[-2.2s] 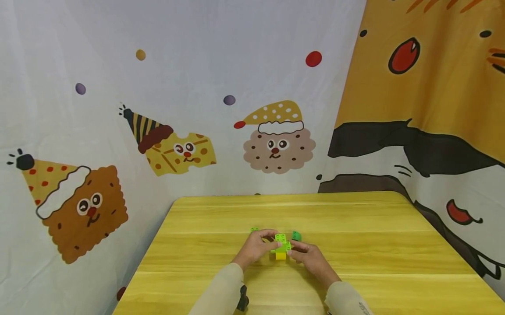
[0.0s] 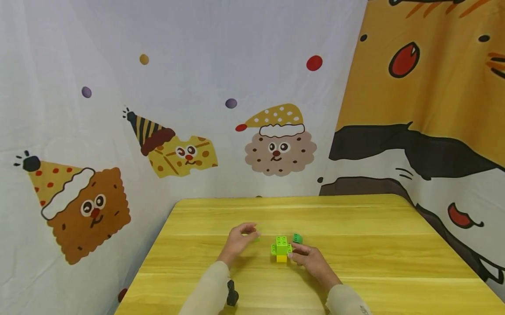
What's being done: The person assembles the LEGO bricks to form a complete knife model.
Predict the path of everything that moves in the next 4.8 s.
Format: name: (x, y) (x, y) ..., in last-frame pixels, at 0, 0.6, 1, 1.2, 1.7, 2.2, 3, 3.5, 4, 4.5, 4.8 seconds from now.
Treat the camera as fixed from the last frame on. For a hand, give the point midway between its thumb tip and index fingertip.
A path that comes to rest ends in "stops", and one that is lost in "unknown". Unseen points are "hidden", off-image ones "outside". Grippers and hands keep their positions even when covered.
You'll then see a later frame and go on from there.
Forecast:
lime green square brick: (256, 236) (256, 236) (256, 236) (256, 234) (256, 234) (256, 235) (252, 235) (253, 234) (257, 230) (264, 227) (268, 227)
left hand: (259, 229) (254, 231) (255, 232) (256, 233) (256, 235) (256, 237) (253, 238) (254, 237) (258, 231) (265, 227) (270, 227)

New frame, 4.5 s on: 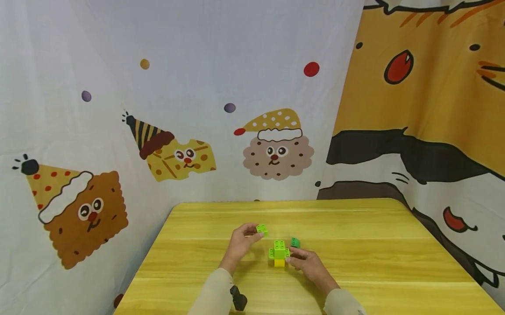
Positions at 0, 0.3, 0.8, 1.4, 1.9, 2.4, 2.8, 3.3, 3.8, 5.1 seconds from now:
lime green square brick: (262, 230) (267, 230) (273, 232) (276, 237) (278, 239) stops
left hand: (263, 230) (268, 231) (275, 232) (278, 236) (279, 240) stops

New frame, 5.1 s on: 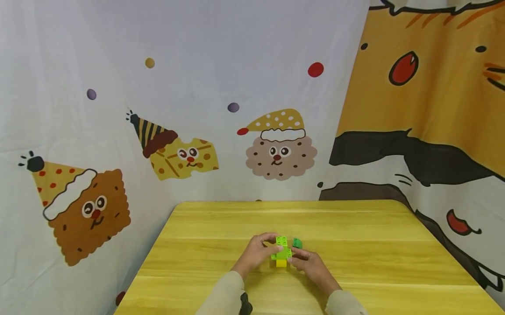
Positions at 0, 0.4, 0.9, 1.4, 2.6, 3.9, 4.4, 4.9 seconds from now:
left hand: (283, 242) (283, 243) (277, 247) (276, 255) stops
right hand: (291, 255) (291, 255) (291, 255) (291, 254) (305, 243) (300, 246) stops

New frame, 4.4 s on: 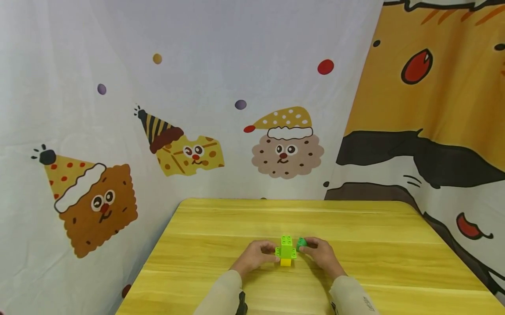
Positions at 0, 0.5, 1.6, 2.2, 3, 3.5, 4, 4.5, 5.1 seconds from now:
dark green sloped brick: (301, 244) (302, 242) (296, 228) (286, 231) stops
right hand: (304, 245) (305, 242) (299, 227) (288, 232) stops

